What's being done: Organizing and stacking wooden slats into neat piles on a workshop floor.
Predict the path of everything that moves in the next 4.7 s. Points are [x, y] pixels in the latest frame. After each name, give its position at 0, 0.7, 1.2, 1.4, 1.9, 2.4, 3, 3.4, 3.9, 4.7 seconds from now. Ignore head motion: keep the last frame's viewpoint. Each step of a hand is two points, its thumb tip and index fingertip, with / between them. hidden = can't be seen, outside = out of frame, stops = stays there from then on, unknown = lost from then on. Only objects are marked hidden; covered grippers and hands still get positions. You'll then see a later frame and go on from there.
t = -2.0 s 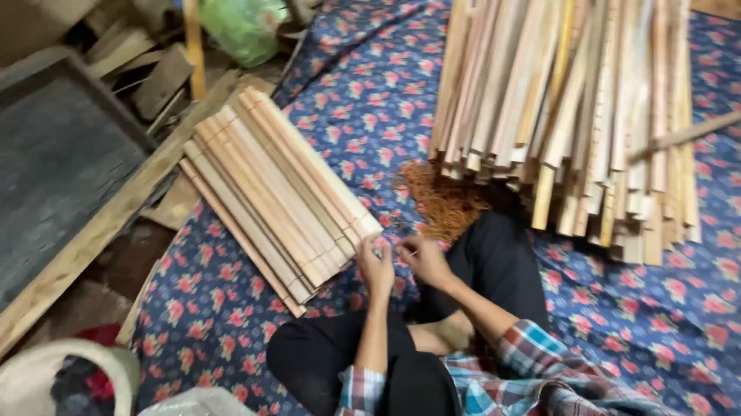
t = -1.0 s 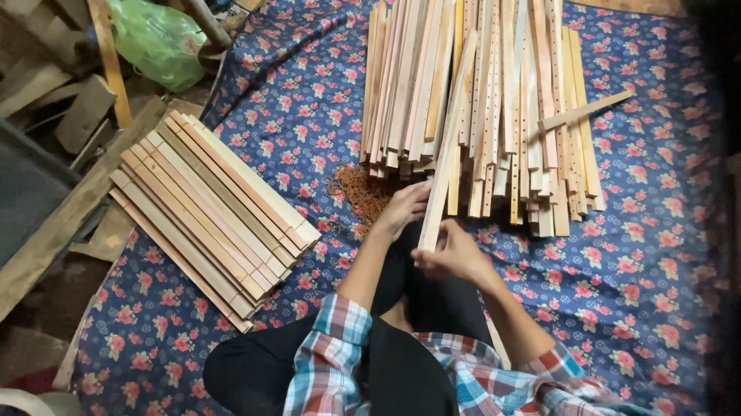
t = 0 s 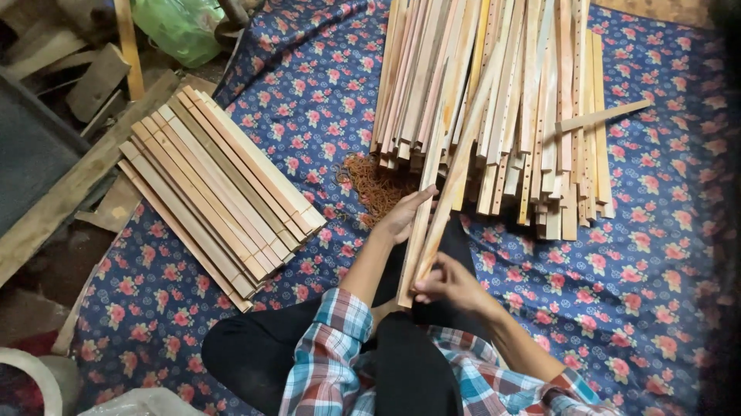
pale wooden slat: [430, 179] [378, 198] [324, 263] [315, 278] [314, 288] [313, 289] [311, 289] [304, 291] [297, 295] [298, 298]
orange-grained wooden slat: [461, 162] [383, 202] [329, 265] [319, 281] [317, 290] [316, 291] [313, 291] [307, 293] [301, 297] [301, 299]
left hand: [435, 188]/[439, 192] [356, 272]/[354, 245] [296, 344]/[302, 318] [312, 328]/[304, 298] [347, 261]/[336, 244] [342, 264]/[331, 247] [359, 212]/[354, 215] [360, 209]/[362, 219] [356, 218]/[357, 227] [351, 221]/[354, 225]
right hand: [416, 286]/[421, 267] [476, 119]/[504, 95] [381, 174]/[383, 155] [378, 182]/[382, 164] [381, 187]/[389, 170] [377, 188]/[385, 172] [370, 189]/[379, 172] [378, 194]/[377, 195] [387, 207]/[387, 204] [377, 222]/[366, 217]

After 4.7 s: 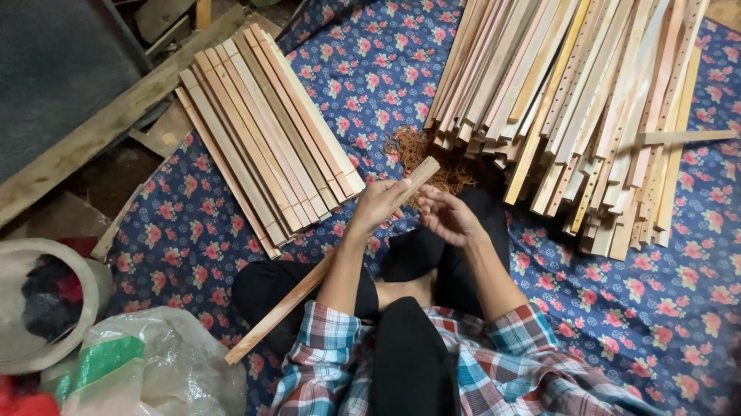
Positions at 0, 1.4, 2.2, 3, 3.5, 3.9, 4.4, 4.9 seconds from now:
pale wooden slat: [339, 253] [338, 273] [225, 223] [345, 158] [354, 163] [352, 167] [370, 168] [352, 237]
orange-grained wooden slat: [342, 255] [340, 276] [225, 226] [347, 157] [356, 163] [355, 167] [374, 168] [356, 241]
brown rubber band: [421, 201] [425, 223] [398, 255] [392, 258] [394, 266] [389, 273] [339, 304] [301, 327]
left hand: [407, 188]/[406, 193] [397, 201]/[399, 195] [389, 258]/[384, 247] [382, 208]/[372, 187] [386, 211]/[379, 190] [382, 216]/[377, 194] [364, 259]/[363, 228] [302, 339]/[299, 318]
right hand: [433, 194]/[422, 187] [454, 229]/[448, 202] [404, 271]/[399, 265] [388, 253]/[380, 261] [386, 259]/[375, 259] [389, 268]/[368, 273] [412, 191]/[397, 168] [432, 150]/[431, 129]

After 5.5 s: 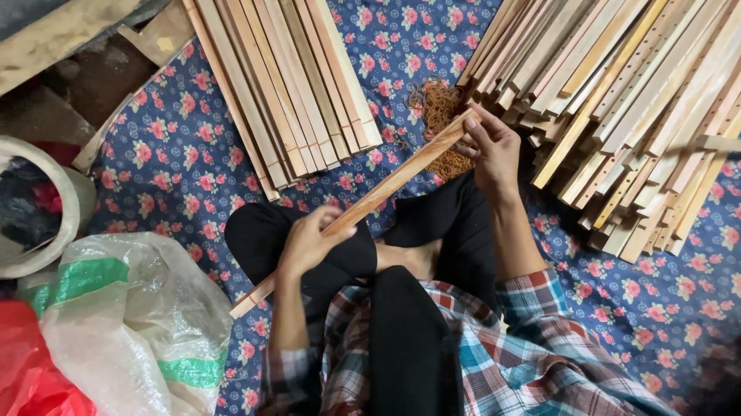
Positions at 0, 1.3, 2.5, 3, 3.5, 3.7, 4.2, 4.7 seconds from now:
pale wooden slat: [358, 208] [336, 241] [336, 253] [343, 259] [278, 262] [217, 200] [356, 82] [381, 98]
orange-grained wooden slat: [360, 211] [339, 243] [339, 255] [345, 261] [278, 265] [217, 204] [359, 82] [383, 98]
brown rubber band: [251, 300] [232, 323] [231, 337] [248, 361] [125, 333] [34, 182] hidden hidden
brown rubber band: hidden [451, 154] [420, 189] [427, 195] [408, 209] [412, 224] [407, 207] [407, 213]
left hand: [354, 233]/[341, 215] [416, 184]/[407, 191] [411, 199]/[406, 199] [411, 195]/[409, 172] [403, 224]/[408, 199] [390, 231]/[382, 206] [409, 165]/[391, 144] [415, 178]/[404, 157]
right hand: [469, 120]/[475, 105] [448, 151]/[461, 147] [417, 213]/[422, 187] [456, 201]/[453, 168] [431, 200]/[432, 176] [419, 239]/[407, 220] [405, 217]/[398, 212] [406, 211]/[400, 219]

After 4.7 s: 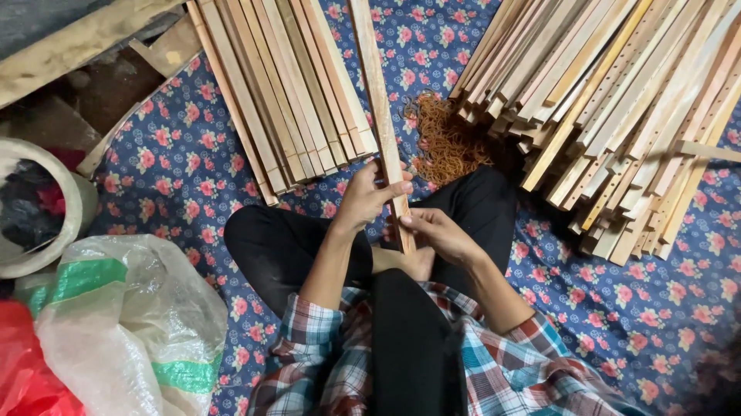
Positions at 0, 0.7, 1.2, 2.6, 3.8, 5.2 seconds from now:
pale wooden slat: [380, 110] [393, 116] [384, 113] [286, 89] [223, 66] [248, 75]
orange-grained wooden slat: [382, 110] [395, 116] [387, 113] [288, 89] [226, 65] [251, 75]
left hand: [411, 186]/[401, 167] [421, 195]/[412, 174] [414, 196]/[407, 175] [358, 189]/[345, 172] [295, 153]/[280, 136] [409, 212]/[413, 210]
right hand: [402, 219]/[396, 226] [396, 242]/[391, 237] [417, 220]/[402, 223] [349, 218]/[353, 199] [292, 163]/[294, 161] [495, 151]/[501, 141]

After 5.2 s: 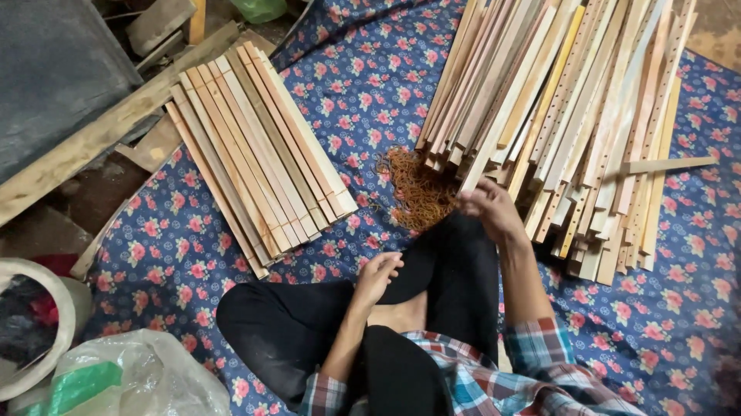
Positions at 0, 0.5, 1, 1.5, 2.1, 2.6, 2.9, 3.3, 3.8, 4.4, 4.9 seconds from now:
whitish wooden slat: [508, 102] [411, 203] [377, 231] [376, 228] [365, 222] [364, 243] [342, 265] [336, 278] [334, 279] [335, 280] [333, 285]
yellowish wooden slat: [537, 74] [537, 74] [532, 67] [433, 184] [369, 227] [366, 254] [343, 275] [339, 286] [333, 286] [333, 288] [330, 293]
left hand: [395, 260]/[400, 256] [414, 239]/[411, 221] [383, 251]/[375, 237] [370, 233]/[376, 240] [378, 244]/[373, 237] [335, 313]/[338, 285] [349, 301]/[332, 259] [371, 253]/[361, 233] [368, 256]/[360, 234] [367, 257]/[360, 235] [387, 226]/[383, 228]
right hand: [464, 193]/[468, 181] [429, 256]/[431, 251] [498, 144]/[515, 136] [388, 284]/[396, 274] [357, 309]/[366, 311] [414, 170]/[410, 179] [384, 198]/[387, 193] [387, 205]/[385, 200] [392, 205]/[385, 201] [394, 204]/[388, 203] [387, 210]/[380, 206]

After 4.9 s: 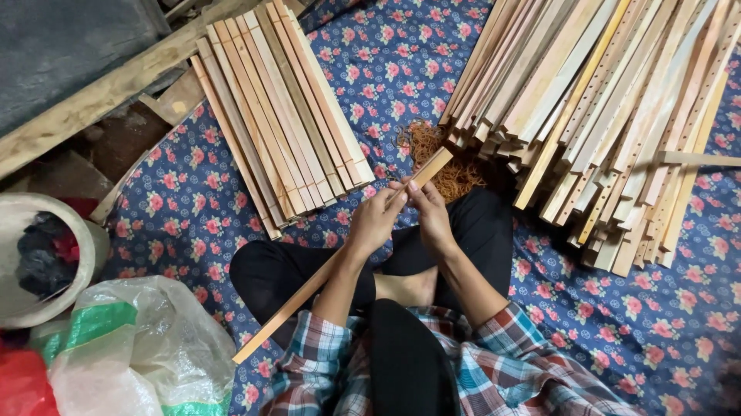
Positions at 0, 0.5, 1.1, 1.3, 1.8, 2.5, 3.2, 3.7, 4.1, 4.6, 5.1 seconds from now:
whitish wooden slat: [346, 252] [343, 256] [327, 272] [328, 272] [329, 274] [323, 274] [316, 271] [268, 126] [342, 124] [365, 139] [380, 141]
yellowish wooden slat: [348, 254] [345, 259] [329, 274] [329, 274] [330, 276] [326, 276] [316, 275] [268, 126] [343, 124] [367, 139] [383, 141]
brown rubber band: hidden hidden hidden [447, 175] [443, 186] [410, 221] [422, 216] [403, 240] [394, 234] [397, 242] [389, 255]
left hand: [407, 198]/[402, 200] [406, 200]/[405, 206] [394, 217]/[392, 223] [395, 216]/[392, 223] [394, 226]/[394, 231] [390, 217]/[389, 223] [406, 232]/[400, 233] [392, 220]/[391, 201] [383, 174]/[363, 149] [394, 179]/[375, 153] [401, 189]/[384, 157]
right hand: [409, 181]/[401, 178] [410, 181]/[403, 181] [444, 179]/[451, 179] [449, 177]/[452, 175] [453, 190]/[450, 174] [416, 246]/[421, 260] [451, 202]/[448, 180] [409, 252]/[397, 249] [397, 248]/[387, 241] [389, 231]/[384, 235] [388, 246]/[376, 236]

